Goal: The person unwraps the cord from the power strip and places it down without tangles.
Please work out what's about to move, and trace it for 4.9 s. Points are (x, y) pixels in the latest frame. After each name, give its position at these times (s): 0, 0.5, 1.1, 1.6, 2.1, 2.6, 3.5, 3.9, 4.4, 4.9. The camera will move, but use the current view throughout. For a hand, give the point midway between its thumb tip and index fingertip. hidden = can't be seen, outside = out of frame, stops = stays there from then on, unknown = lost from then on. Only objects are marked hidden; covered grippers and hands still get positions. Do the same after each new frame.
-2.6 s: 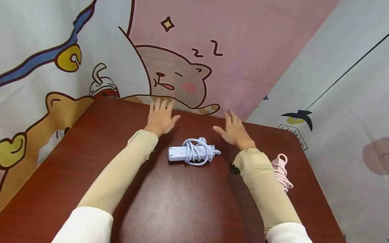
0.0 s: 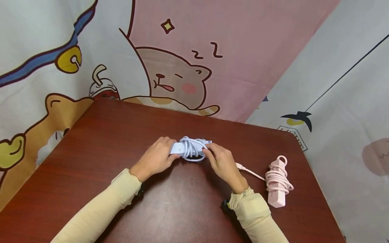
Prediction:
light blue power strip with cord: (191, 148) (191, 146) (187, 141) (191, 149) (188, 143) (182, 133) (177, 129) stops
left hand: (181, 150) (182, 146) (178, 141) (182, 145) (179, 142) (173, 135) (168, 131) stops
right hand: (208, 150) (207, 134) (203, 129) (210, 126) (219, 131) (222, 140) (225, 146) (220, 145) (205, 141) (203, 140)

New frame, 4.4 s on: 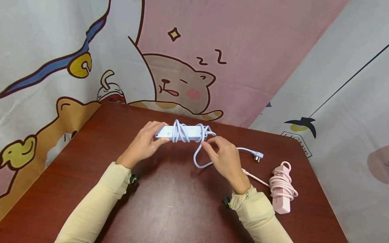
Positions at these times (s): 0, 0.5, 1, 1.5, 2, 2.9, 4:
light blue power strip with cord: (182, 133) (183, 134) (183, 136) (185, 140) (184, 141) (180, 135) (182, 136)
right hand: (209, 144) (207, 143) (214, 133) (222, 127) (223, 131) (222, 144) (215, 156)

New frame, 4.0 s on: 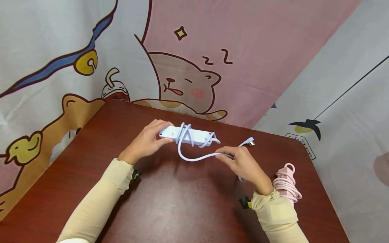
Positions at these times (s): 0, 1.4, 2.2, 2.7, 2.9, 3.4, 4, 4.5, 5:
right hand: (220, 157) (241, 127) (242, 145) (248, 157) (250, 159) (250, 158) (214, 144) (187, 148) (190, 147)

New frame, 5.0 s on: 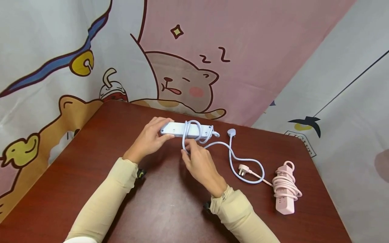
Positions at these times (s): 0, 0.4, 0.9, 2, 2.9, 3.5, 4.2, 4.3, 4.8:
right hand: (188, 146) (194, 137) (201, 130) (219, 125) (222, 137) (218, 149) (222, 145) (225, 142) (237, 123)

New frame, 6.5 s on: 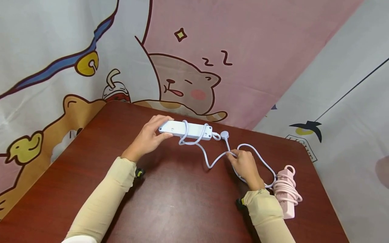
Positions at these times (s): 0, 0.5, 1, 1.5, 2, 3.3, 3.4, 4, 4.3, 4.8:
right hand: (232, 153) (227, 160) (205, 152) (202, 153) (203, 155) (234, 128) (234, 129) (228, 142) (219, 153) (215, 163)

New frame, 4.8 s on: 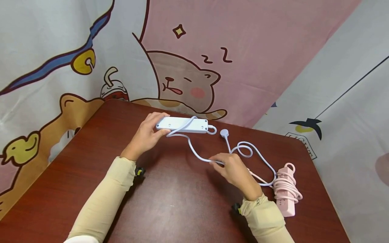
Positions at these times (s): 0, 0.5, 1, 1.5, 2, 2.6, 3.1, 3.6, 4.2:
light blue power strip with cord: (182, 125) (180, 127) (178, 132) (175, 133) (166, 127) (160, 129) (164, 138) (169, 141) (164, 143)
left hand: (174, 124) (173, 126) (171, 129) (168, 130) (158, 126) (152, 128) (156, 134) (162, 141) (157, 141)
right hand: (215, 162) (222, 154) (251, 127) (256, 127) (257, 135) (255, 141) (254, 144) (252, 146) (250, 144)

